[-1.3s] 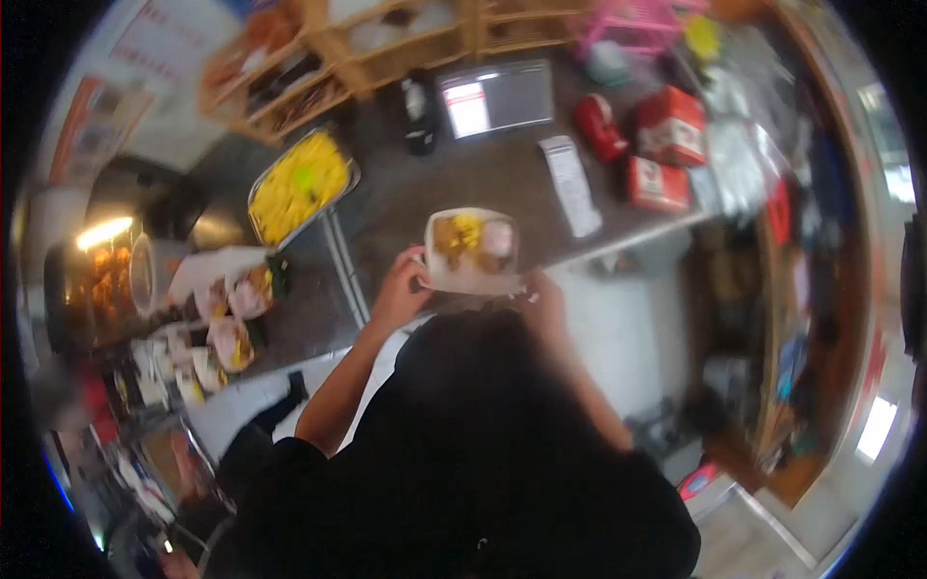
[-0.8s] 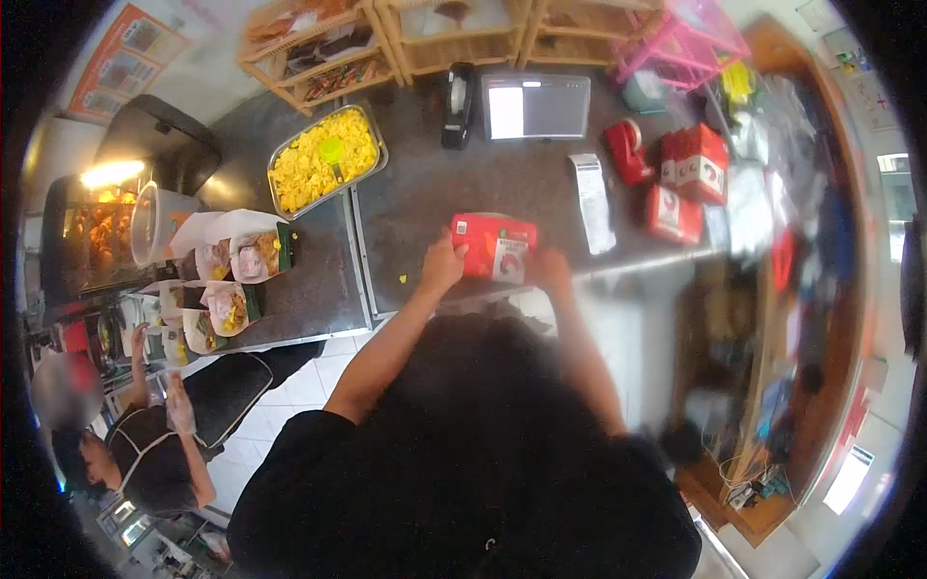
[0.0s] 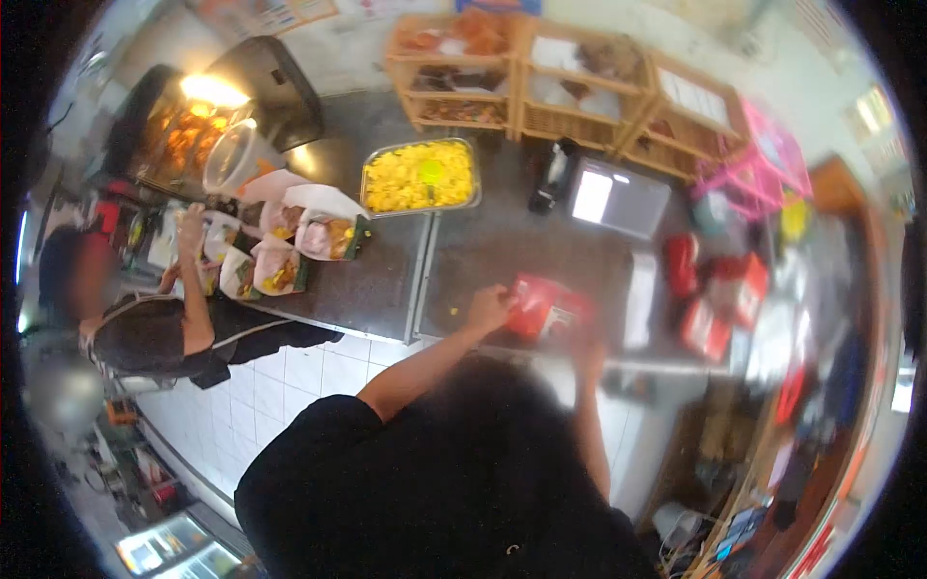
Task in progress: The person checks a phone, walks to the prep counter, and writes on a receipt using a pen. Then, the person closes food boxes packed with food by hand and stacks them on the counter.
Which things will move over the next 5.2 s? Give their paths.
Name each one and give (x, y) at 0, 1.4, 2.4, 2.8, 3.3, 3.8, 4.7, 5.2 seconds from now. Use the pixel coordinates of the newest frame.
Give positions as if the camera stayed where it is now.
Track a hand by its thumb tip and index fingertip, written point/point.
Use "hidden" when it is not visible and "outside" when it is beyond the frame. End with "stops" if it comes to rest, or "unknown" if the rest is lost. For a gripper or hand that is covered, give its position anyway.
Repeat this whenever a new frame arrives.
red cardboard food box: (549, 311) (547, 317) (548, 304) (553, 300) (548, 294) (547, 292) (550, 308) (549, 309)
left hand: (517, 299)/(507, 290) (537, 335)/(548, 289) (535, 326)/(523, 286) (544, 309)/(536, 284) (562, 322)/(552, 279) (576, 304)/(555, 265) (557, 280)/(560, 254) (534, 282)/(520, 269)
right hand: (575, 326)/(584, 327) (563, 327)/(569, 301) (566, 301)/(570, 289) (574, 304)/(575, 303) (658, 272)/(667, 268) (586, 281)/(584, 278) (588, 278)/(586, 276) (562, 348)/(560, 347)

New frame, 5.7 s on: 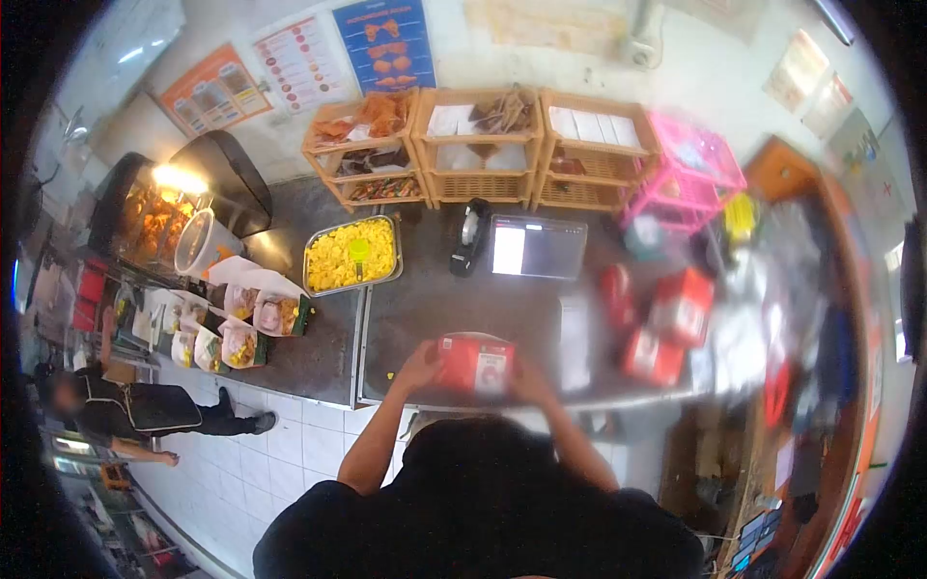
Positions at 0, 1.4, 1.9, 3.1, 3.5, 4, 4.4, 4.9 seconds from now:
red cardboard food box: (475, 365) (479, 367) (482, 350) (473, 341) (480, 344) (497, 340) (498, 337) (499, 350)
left hand: (442, 360)/(436, 346) (469, 386)/(465, 337) (467, 366)/(453, 324) (479, 368)/(468, 331) (490, 365)/(478, 334) (509, 367)/(499, 336) (512, 351)/(496, 331) (511, 359)/(502, 319)
right hand: (503, 372)/(508, 365) (484, 365)/(499, 339) (494, 350)/(503, 348) (613, 327)/(634, 312) (607, 308)/(619, 308) (607, 318)/(608, 317) (530, 342)/(530, 346) (512, 360)/(510, 362)

